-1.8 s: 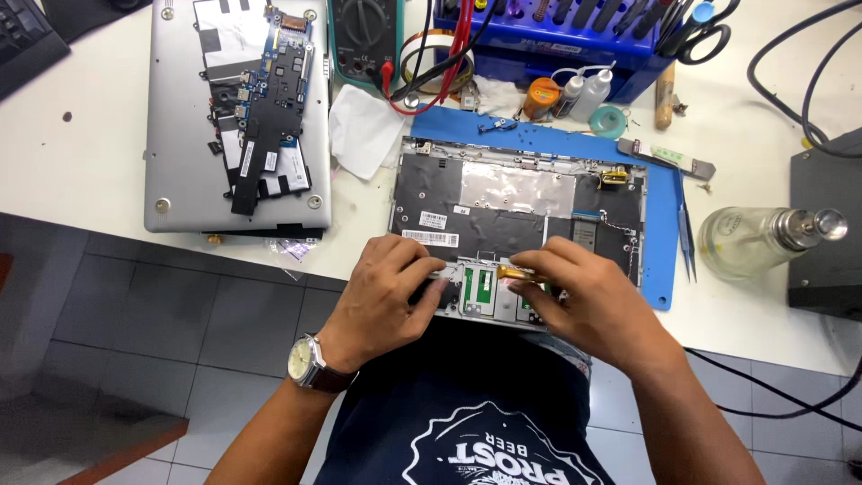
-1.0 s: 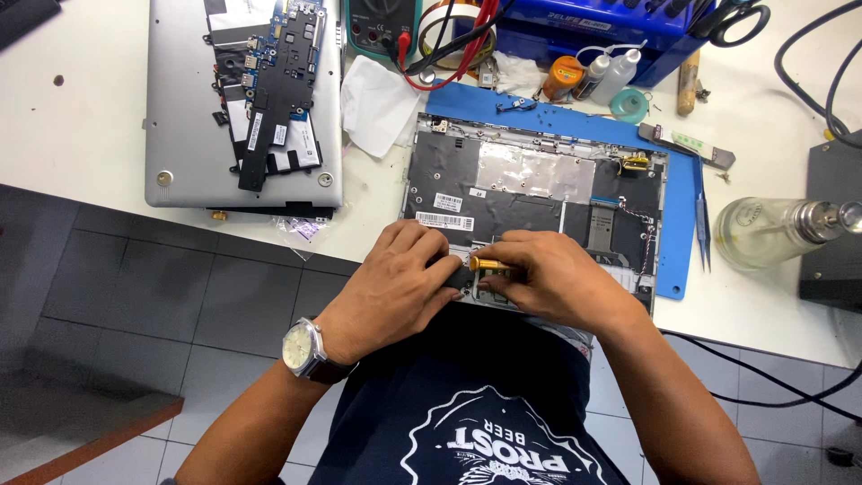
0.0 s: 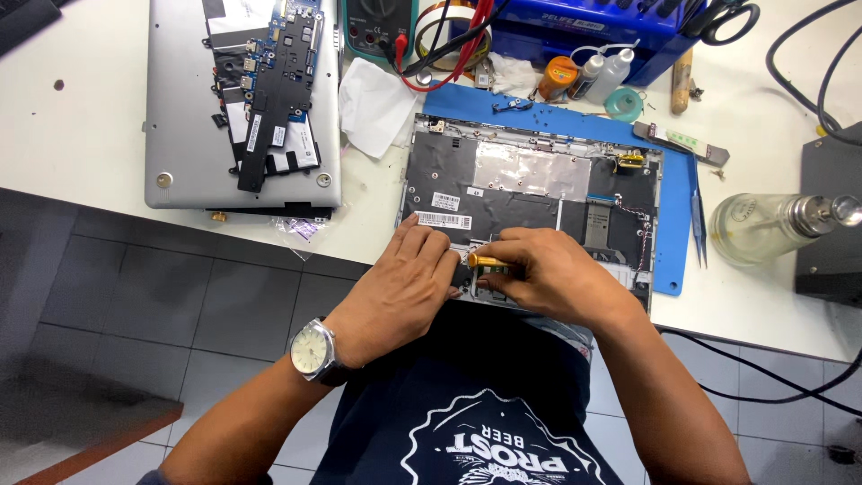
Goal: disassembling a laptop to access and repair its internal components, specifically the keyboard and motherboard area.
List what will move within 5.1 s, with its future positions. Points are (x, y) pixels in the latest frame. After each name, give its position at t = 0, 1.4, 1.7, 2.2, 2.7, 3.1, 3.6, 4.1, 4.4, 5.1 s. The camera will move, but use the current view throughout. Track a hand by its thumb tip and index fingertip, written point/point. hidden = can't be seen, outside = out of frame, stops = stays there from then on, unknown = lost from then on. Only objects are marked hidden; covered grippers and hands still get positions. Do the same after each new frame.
gold precision screwdriver: (492, 263) (467, 256) (474, 257) (450, 278) (429, 298) (434, 290) (457, 252) (581, 207) (561, 216) (610, 228)
black laptop speaker module: (458, 276) (425, 273) (425, 273) (425, 273) (422, 272) (416, 278) (423, 249) (448, 252) (463, 270) hidden
left hand: (460, 293)/(446, 263) (438, 306)/(402, 199) (437, 306)/(410, 208) (435, 305)/(407, 206) (431, 301)/(406, 211) (427, 297)/(403, 211) (422, 265)/(424, 225) (424, 262)/(436, 245) (498, 291)/(475, 229) (489, 248)/(480, 245)
right hand: (479, 279)/(472, 263) (462, 293)/(473, 262) (476, 286)/(474, 266) (466, 288)/(469, 273) (452, 292)/(458, 281) (456, 275)/(439, 256) (481, 245)/(466, 242) (574, 212)/(566, 203) (554, 222)/(550, 212) (607, 223)/(584, 224)

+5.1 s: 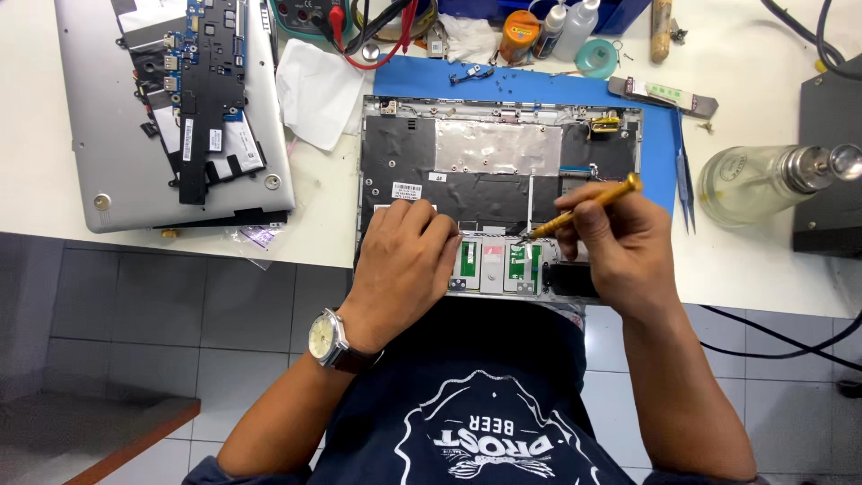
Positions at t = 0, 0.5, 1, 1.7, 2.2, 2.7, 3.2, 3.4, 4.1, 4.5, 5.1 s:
gold precision screwdriver: (582, 209) (683, 202) (648, 222) stops
blue tweezers: (686, 189) (686, 189) (693, 174) (690, 154) (537, 241) (518, 240) (508, 238) (506, 239) (506, 241) (505, 241) (514, 238)
left hand: (457, 240)/(447, 237) (466, 246)/(456, 238) (589, 284)/(592, 248) (592, 275)/(614, 251) (448, 258)/(438, 244) (449, 243)/(439, 243) stops
right hand: (578, 204)/(555, 206) (676, 207)/(679, 216) (689, 209)/(705, 186) (680, 175)/(692, 147) (526, 249)/(539, 236) (536, 252)/(526, 236) (524, 242)/(518, 233) (524, 242)/(521, 235) (520, 243)/(523, 242) (519, 242)/(523, 240) (517, 240)/(515, 237)

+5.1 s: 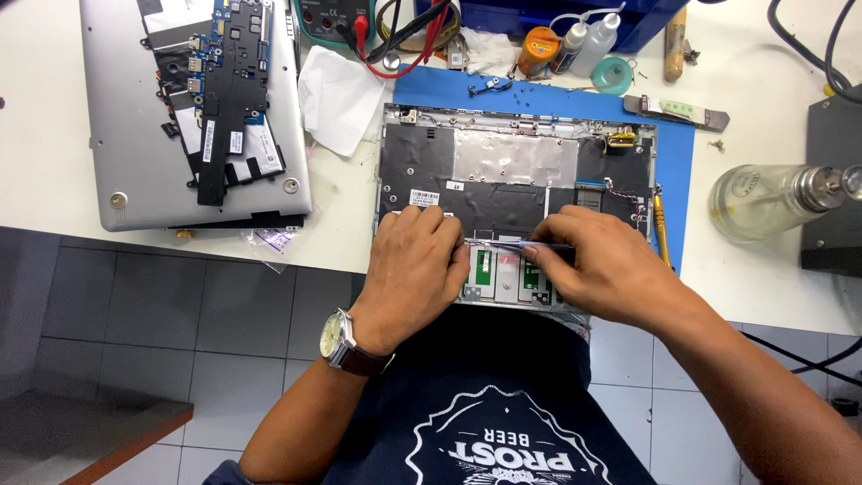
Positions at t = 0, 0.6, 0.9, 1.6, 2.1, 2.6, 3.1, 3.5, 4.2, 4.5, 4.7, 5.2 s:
blue tweezers: (531, 245) (525, 248) (521, 248) (529, 246) (526, 246) (538, 261) (523, 274) (513, 272) (513, 270) (523, 255) (526, 235) (514, 216)
right hand: (534, 247)/(531, 244) (535, 251)/(538, 251) (536, 250)/(539, 252) (540, 251)/(542, 245) (542, 252)/(544, 243) (549, 270)/(549, 257) (545, 278)/(532, 273) (533, 277)/(521, 268) (534, 273)/(528, 269) (536, 258)/(534, 258) (539, 234)/(540, 237) (526, 216)/(530, 220)

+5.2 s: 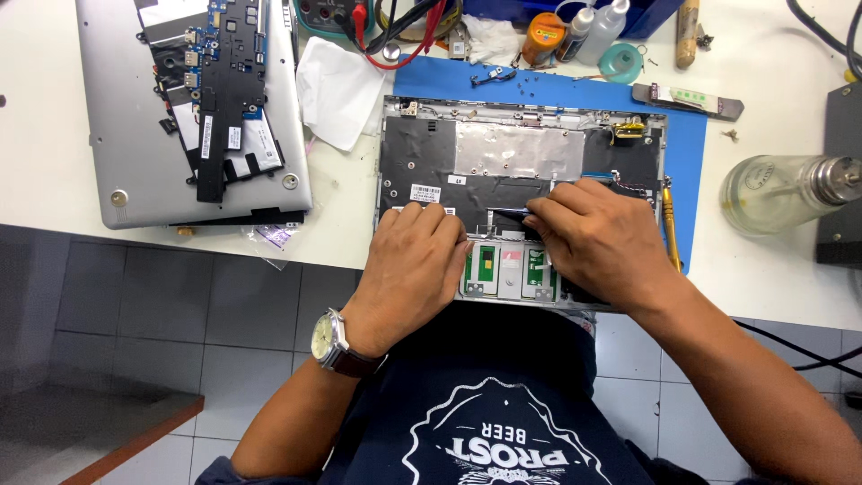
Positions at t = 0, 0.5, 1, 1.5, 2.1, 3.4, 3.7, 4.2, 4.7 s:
blue tweezers: (520, 212) (617, 217) (651, 244) (669, 233) (675, 275) (612, 273) (607, 267) (620, 276) (725, 215)
left hand: (467, 245)/(458, 242) (531, 262)/(535, 224) (561, 233)/(559, 246) (575, 279)/(559, 277) (571, 294)/(558, 274) (577, 299)/(575, 271) (571, 302)/(567, 269) (570, 295)/(565, 272) (584, 310)/(600, 252)
right hand: (532, 212)/(536, 215) (625, 216)/(619, 199) (642, 259)/(644, 227) (658, 244)/(657, 217) (637, 299)/(637, 264) (603, 316)/(620, 277) (603, 318)/(620, 275) (626, 309)/(627, 276) (701, 230)/(725, 202)

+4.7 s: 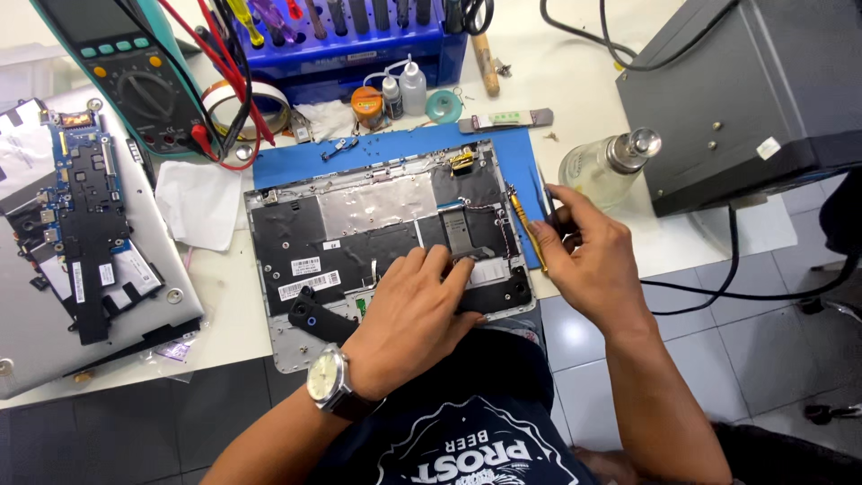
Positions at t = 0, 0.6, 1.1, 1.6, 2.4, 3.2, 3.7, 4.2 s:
blue tweezers: (550, 206) (558, 285) (573, 310) (559, 303) (549, 302) (555, 288) (554, 270) (540, 230)
black laptop speaker module: (496, 295) (496, 295) (496, 295) (496, 295) (496, 290) (502, 291) (492, 299) (483, 257)
left hand: (473, 322)/(466, 268) (507, 318)/(497, 286) (525, 322)/(517, 269) (522, 322)/(523, 258) (509, 316)/(501, 277) (496, 316)/(503, 283) (432, 310)/(438, 304) (402, 291)/(406, 261)
right hand: (536, 224)/(547, 195) (558, 290)/(565, 287) (576, 320)/(586, 314) (565, 312)/(570, 307) (551, 306)/(553, 300) (519, 302)/(520, 272) (521, 279)/(519, 266) (506, 244)/(507, 219)

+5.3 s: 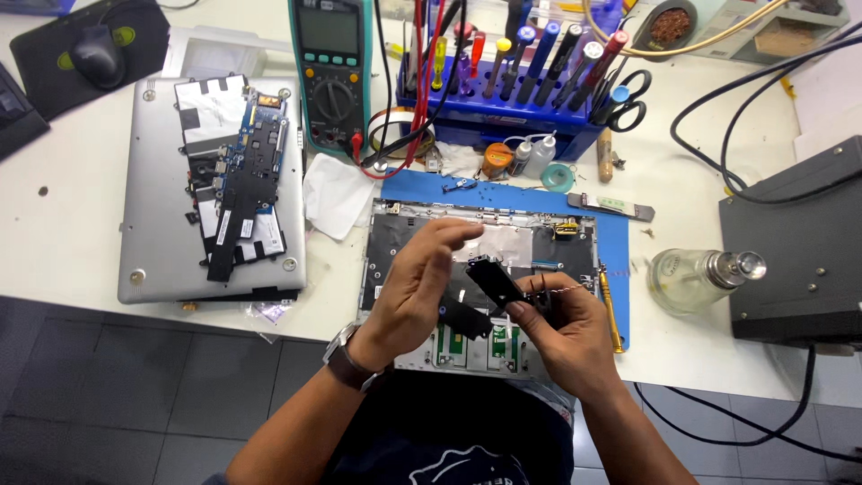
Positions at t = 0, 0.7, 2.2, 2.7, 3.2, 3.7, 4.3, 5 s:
blue tweezers: (544, 295) (594, 291) (618, 289) (692, 276) (798, 249) (760, 269) (626, 236) (614, 216)
black laptop speaker module: (463, 318) (473, 293) (536, 300) (563, 269) hidden hidden (579, 237) hidden
black laptop speaker module: (497, 284) (522, 279) (577, 301) (620, 252) (719, 230) (739, 231) (599, 249) (604, 283)
left hand: (443, 249)/(483, 233) (475, 315)/(476, 268) (604, 335)/(619, 292) (593, 245)/(623, 229) (729, 233)/(740, 224) (760, 197)/(783, 190) (612, 188)/(617, 174) (608, 290)/(610, 269)
right hand: (511, 307)/(516, 292) (554, 292)/(554, 277) (583, 288)/(603, 233) (632, 262)/(634, 260) (732, 224)/(736, 225) (693, 240)/(743, 197) (654, 257)/(651, 259) (637, 233)/(623, 223)

